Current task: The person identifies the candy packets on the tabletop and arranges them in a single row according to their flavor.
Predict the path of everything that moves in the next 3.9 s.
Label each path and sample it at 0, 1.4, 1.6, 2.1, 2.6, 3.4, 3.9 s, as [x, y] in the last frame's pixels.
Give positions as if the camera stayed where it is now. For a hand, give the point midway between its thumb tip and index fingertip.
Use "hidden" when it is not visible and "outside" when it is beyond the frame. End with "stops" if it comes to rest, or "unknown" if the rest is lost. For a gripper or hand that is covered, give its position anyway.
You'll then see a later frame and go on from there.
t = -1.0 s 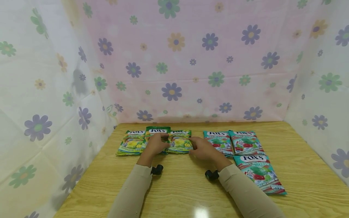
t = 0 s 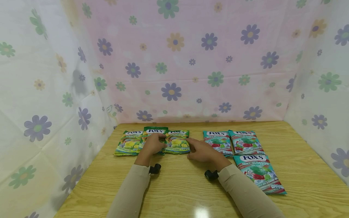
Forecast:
left hand: [164, 140] [193, 135] [199, 135] [206, 136] [208, 142] stops
right hand: [182, 146] [204, 137] [209, 136] [218, 136] [218, 140] [217, 144] [217, 146]

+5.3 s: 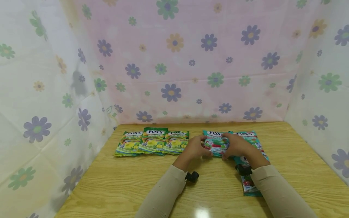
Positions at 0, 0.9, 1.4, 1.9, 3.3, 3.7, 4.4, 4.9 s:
teal Fox's mint candy packet: [216, 144] [213, 137] [209, 135] [206, 136] [203, 141] stops
left hand: [207, 144] [204, 139] [199, 136] [196, 137] [195, 142] stops
right hand: [217, 146] [214, 139] [210, 136] [208, 137] [205, 140] [205, 141] stops

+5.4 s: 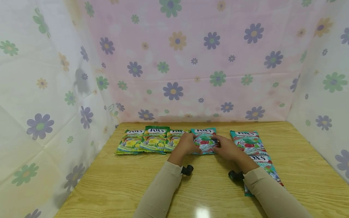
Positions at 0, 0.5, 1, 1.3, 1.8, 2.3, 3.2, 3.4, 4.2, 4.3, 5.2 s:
teal Fox's mint candy packet: [248, 142] [248, 142] [248, 142] [248, 142] [248, 142] [248, 143] [249, 142] [249, 141] [244, 137] [243, 137] [236, 138]
left hand: [197, 144] [197, 142] [207, 138] [215, 136] [230, 136] [235, 139] [238, 142] [237, 140] [232, 135] [231, 134] [222, 136]
right hand: [208, 143] [208, 142] [213, 138] [221, 136] [237, 131] [252, 135] [254, 140] [254, 138] [249, 133] [248, 133] [241, 134]

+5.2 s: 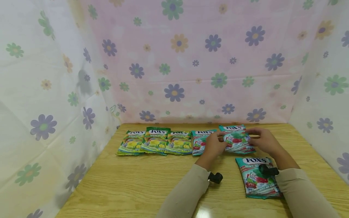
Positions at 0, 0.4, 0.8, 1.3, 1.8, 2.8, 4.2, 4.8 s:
left hand: [223, 137] [222, 139] [221, 140] [221, 142] [221, 142] [221, 143] [233, 154] [240, 169]
right hand: [242, 135] [240, 137] [238, 139] [238, 140] [238, 140] [237, 141] [256, 148] [272, 161]

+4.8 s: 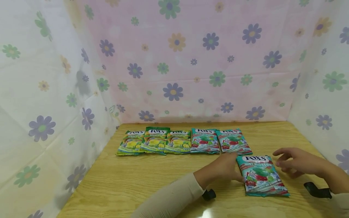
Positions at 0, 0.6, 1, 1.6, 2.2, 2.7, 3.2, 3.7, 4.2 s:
teal Fox's mint candy packet: [261, 174] [262, 175] [262, 175] [264, 164] [265, 151] [262, 141] [262, 135] [260, 137] [260, 141]
left hand: [240, 167] [243, 175] [245, 173] [246, 163] [247, 150] [248, 140] [246, 132] [246, 132] [249, 135]
right hand: [271, 158] [266, 165] [267, 164] [268, 154] [268, 141] [266, 131] [268, 124] [266, 127] [265, 130]

